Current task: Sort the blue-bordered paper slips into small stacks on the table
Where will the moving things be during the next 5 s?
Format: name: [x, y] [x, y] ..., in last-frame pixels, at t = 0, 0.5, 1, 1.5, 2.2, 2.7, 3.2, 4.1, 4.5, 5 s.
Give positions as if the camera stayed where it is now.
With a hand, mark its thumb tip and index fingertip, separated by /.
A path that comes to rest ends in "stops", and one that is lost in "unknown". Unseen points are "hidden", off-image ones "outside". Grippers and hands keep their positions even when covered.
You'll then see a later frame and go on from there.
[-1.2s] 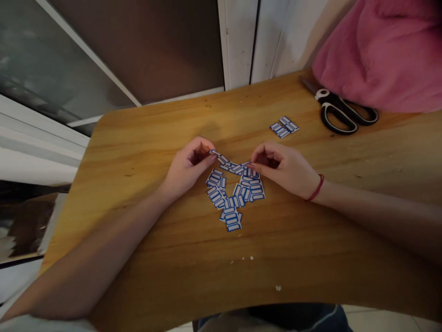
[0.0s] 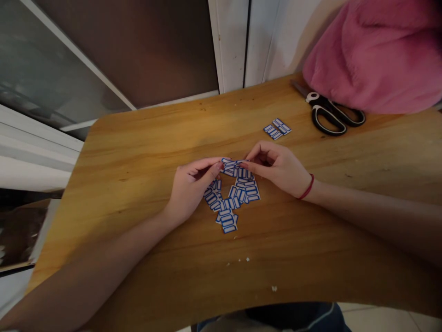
blue-bordered paper slip with two-by-two labels: [230, 163] [236, 166] [224, 163] [219, 158] [212, 152] stops
blue-bordered paper slip: [229, 171] [229, 171] [229, 171] [222, 166] [217, 160] stops
small stack of blue-bordered paper slips: hidden hidden [246, 173] [246, 173] [249, 173] [246, 166] [248, 164] [252, 162] [240, 174] [235, 181]
blue-bordered paper slip: hidden hidden hidden hidden [210, 179] [210, 179] [210, 179] [210, 178] [233, 181] hidden
left hand: [223, 165]/[229, 165] [226, 169]/[227, 168] [217, 164]/[221, 153] [216, 163]/[227, 160] [212, 172]/[215, 143] [213, 181]/[218, 148] [202, 153]/[201, 144] [214, 173]/[212, 175] [231, 176]/[225, 173] [233, 180]/[225, 182]
right hand: [239, 167]/[249, 164] [239, 169]/[246, 160] [243, 175]/[239, 161] [246, 169]/[241, 161] [247, 169]/[238, 159] [244, 163]/[241, 163] [245, 159]/[247, 163] [247, 154]/[253, 161] [241, 171]/[244, 173] [237, 186]/[237, 184]

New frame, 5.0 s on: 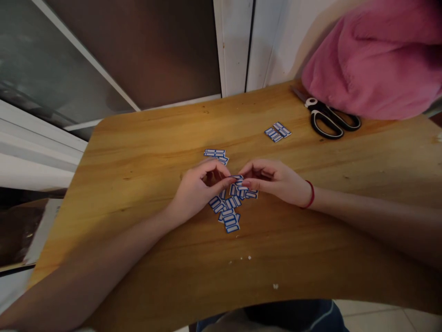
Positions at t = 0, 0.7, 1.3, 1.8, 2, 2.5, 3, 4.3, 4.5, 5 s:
small stack of blue-bordered paper slips: [238, 181] [254, 152] [245, 162] [241, 164] [247, 157] [254, 148] [252, 150] stops
left hand: [236, 180]/[228, 182] [256, 189]/[253, 177] [236, 164]/[229, 160] [237, 165]/[234, 164] [233, 163]/[229, 156] [245, 191]/[239, 177] [243, 189]/[244, 179] [239, 186]/[237, 181] [240, 187]/[238, 178] [241, 193]/[237, 179]
right hand: [240, 185]/[240, 183] [254, 149]/[253, 154] [245, 162]/[245, 166] [243, 168]/[240, 171] [246, 157]/[249, 163] [252, 147]/[257, 152] [251, 149]/[255, 152] stops

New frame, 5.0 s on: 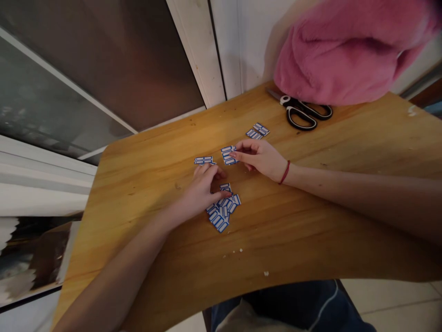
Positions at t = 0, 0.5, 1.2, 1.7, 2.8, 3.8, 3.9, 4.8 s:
small stack of blue-bordered paper slips: [229, 155] [229, 155] [228, 159] [226, 166] [228, 160] [225, 167] stops
blue-bordered paper slip: hidden [225, 192] [225, 192] [225, 192] [229, 190] [224, 181] [224, 179] hidden
left hand: [230, 192]/[225, 181] [227, 195]/[224, 188] [229, 188]/[222, 188] [222, 174]/[220, 172] [230, 189]/[224, 180] [223, 174]/[216, 168] [221, 172]/[215, 165] [220, 172]/[219, 173]
right hand: [227, 155]/[235, 156] [227, 155]/[233, 156] [225, 161]/[234, 161] [225, 169]/[230, 169] [225, 162]/[232, 168] [225, 169]/[231, 175] [225, 171]/[230, 176] [230, 167]/[229, 168]

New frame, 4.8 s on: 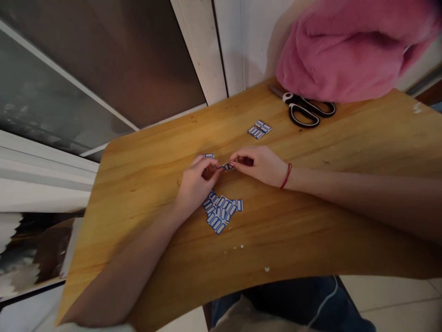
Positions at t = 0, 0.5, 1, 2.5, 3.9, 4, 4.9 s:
left hand: [221, 170]/[220, 170] [221, 171]/[230, 163] [222, 172]/[230, 168] [225, 174]/[223, 172] [226, 175]/[225, 175] [225, 174]/[224, 174] [226, 174]/[218, 174]
right hand: [231, 164]/[230, 165] [234, 168]/[235, 170] [234, 169]/[234, 170] [232, 170]/[229, 168] [233, 171]/[230, 171] [232, 169]/[229, 169] [233, 177]/[226, 175]

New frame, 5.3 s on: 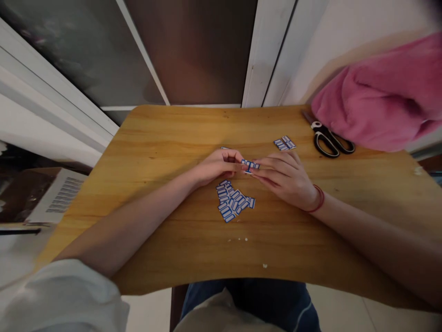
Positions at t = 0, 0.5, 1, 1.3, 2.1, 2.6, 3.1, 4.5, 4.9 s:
small stack of blue-bordered paper slips: [250, 167] [306, 155] [299, 153] stops
left hand: [250, 168]/[241, 167] [249, 158]/[242, 159] [248, 161]/[243, 161] [249, 162]/[243, 163] [249, 165]/[246, 166] [228, 195]/[233, 186] [232, 195]/[231, 190] [248, 190]/[247, 180] [246, 186]/[241, 179]
right hand: [258, 175]/[250, 173] [312, 159]/[311, 161] [304, 159]/[303, 162] [304, 159]/[302, 161] [302, 162]/[301, 162] [282, 176]/[274, 165] [242, 196]/[241, 182] [260, 163]/[250, 161] [250, 185]/[245, 172]

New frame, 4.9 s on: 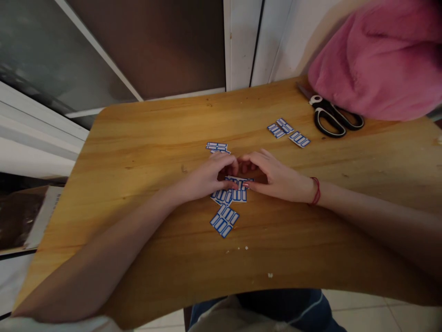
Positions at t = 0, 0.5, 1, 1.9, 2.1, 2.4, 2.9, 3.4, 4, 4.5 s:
left hand: [241, 186]/[233, 179] [246, 194]/[240, 185] [240, 198]/[238, 193] [237, 195]/[238, 198] [238, 195]/[239, 198] [235, 195]/[239, 199] [235, 195]/[240, 201] [233, 195]/[239, 201] [233, 195]/[239, 202] [235, 196]/[241, 205]
right hand: [244, 184]/[237, 170] [250, 176]/[241, 174] [250, 175]/[236, 171] stops

